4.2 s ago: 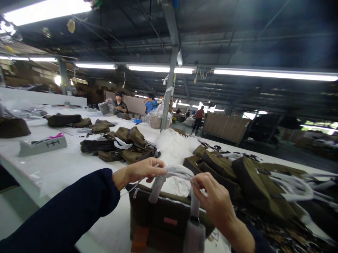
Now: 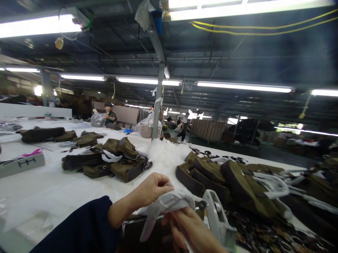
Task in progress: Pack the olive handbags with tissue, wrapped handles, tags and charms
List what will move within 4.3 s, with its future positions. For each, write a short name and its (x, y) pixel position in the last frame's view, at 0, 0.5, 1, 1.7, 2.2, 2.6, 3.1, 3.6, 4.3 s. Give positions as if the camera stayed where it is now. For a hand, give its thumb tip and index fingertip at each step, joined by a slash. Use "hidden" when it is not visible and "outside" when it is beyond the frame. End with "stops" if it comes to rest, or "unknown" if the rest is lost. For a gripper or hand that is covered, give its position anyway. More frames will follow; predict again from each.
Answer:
olive handbag with white-wrapped handles: (158, 233) (167, 239) (166, 241) (173, 240) (176, 226) (176, 224) (165, 238) stops
white tissue tie strip: (174, 202) (179, 209) (178, 211) (185, 208) (178, 206) (174, 202) (176, 202) (175, 198) (172, 195)
left hand: (177, 191)/(170, 195) (182, 190)/(174, 196) (180, 194)/(174, 200) (184, 200)/(179, 206) unknown
right hand: (171, 206)/(164, 226) (182, 213)/(190, 230) (186, 209)/(183, 217) (188, 209)/(191, 225) (180, 207)/(185, 216) (178, 203)/(183, 210) (181, 201)/(178, 209) (181, 198)/(178, 204) (177, 201)/(176, 208)

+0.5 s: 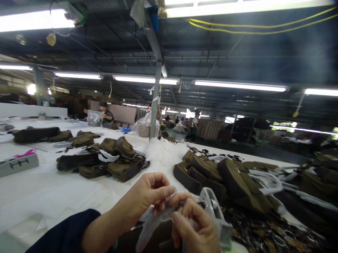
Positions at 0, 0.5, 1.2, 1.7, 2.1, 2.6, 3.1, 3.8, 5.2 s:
olive handbag with white-wrapped handles: (161, 238) (160, 239) (167, 238) (171, 224) (171, 222) (159, 237) (156, 235) (158, 235) (156, 230)
white tissue tie strip: (173, 207) (173, 209) (180, 206) (173, 204) (169, 200) (171, 201) (170, 196) (167, 194) (170, 193)
left hand: (177, 188)/(168, 194) (174, 192)/(168, 199) (178, 198)/(174, 204) unknown
right hand: (176, 211)/(184, 228) (180, 206)/(177, 215) (182, 207)/(185, 222) (175, 205)/(180, 214) (173, 201)/(178, 208) (175, 199)/(173, 207) (176, 196)/(173, 202) (171, 199)/(171, 206) (172, 197)/(175, 209)

